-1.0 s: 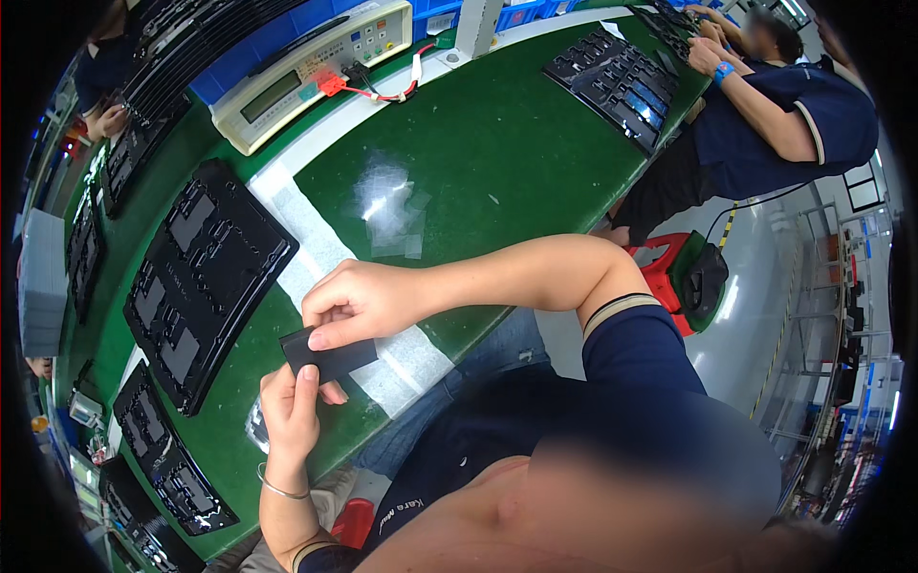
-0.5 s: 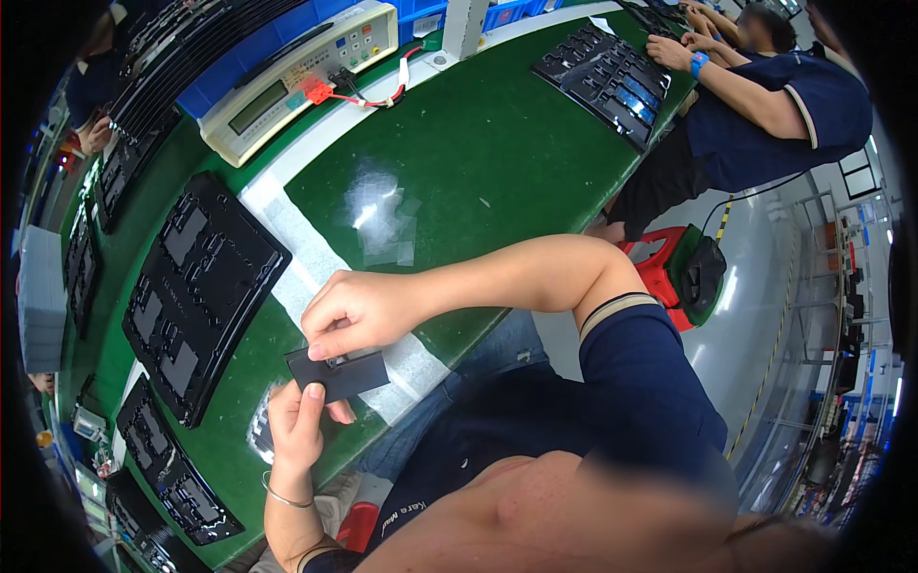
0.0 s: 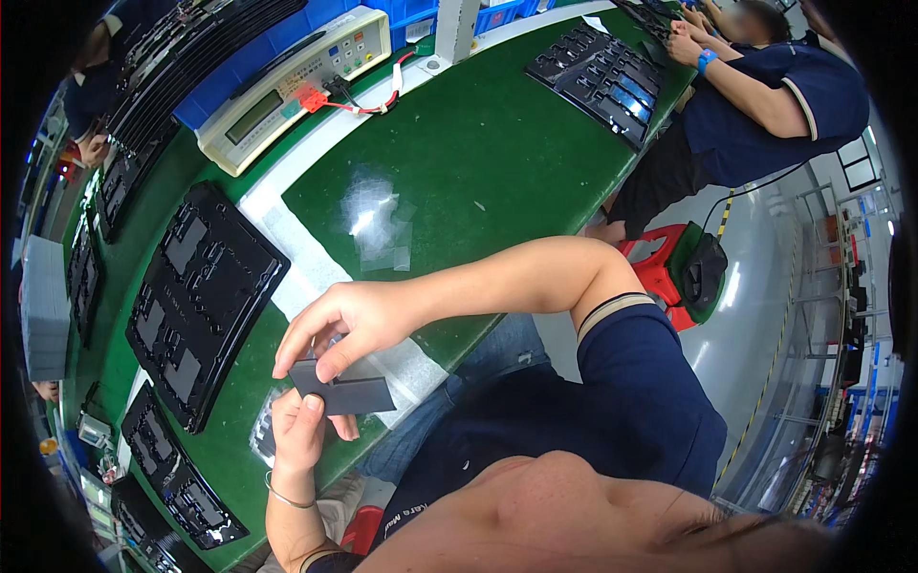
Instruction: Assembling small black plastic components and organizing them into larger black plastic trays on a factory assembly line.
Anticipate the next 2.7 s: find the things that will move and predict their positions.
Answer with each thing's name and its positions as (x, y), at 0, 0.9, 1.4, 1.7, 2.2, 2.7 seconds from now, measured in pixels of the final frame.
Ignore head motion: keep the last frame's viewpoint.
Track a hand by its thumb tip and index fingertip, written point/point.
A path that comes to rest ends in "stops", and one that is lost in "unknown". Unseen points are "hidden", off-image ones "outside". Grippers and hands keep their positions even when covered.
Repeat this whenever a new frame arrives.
flat black L-shaped plastic component: (341, 393) (343, 399) (337, 372) (334, 363) (322, 349) (334, 346)
left hand: (308, 393)/(341, 416) (312, 399)/(342, 423) (314, 378)/(339, 401) (308, 370)/(335, 390) (301, 362)/(330, 381) (329, 361)/(359, 366)
right hand: (325, 385)/(285, 374) (326, 380)/(289, 372) (312, 358)/(340, 348) (305, 342)/(306, 332) (377, 539)/(351, 531) (335, 335)/(288, 301)

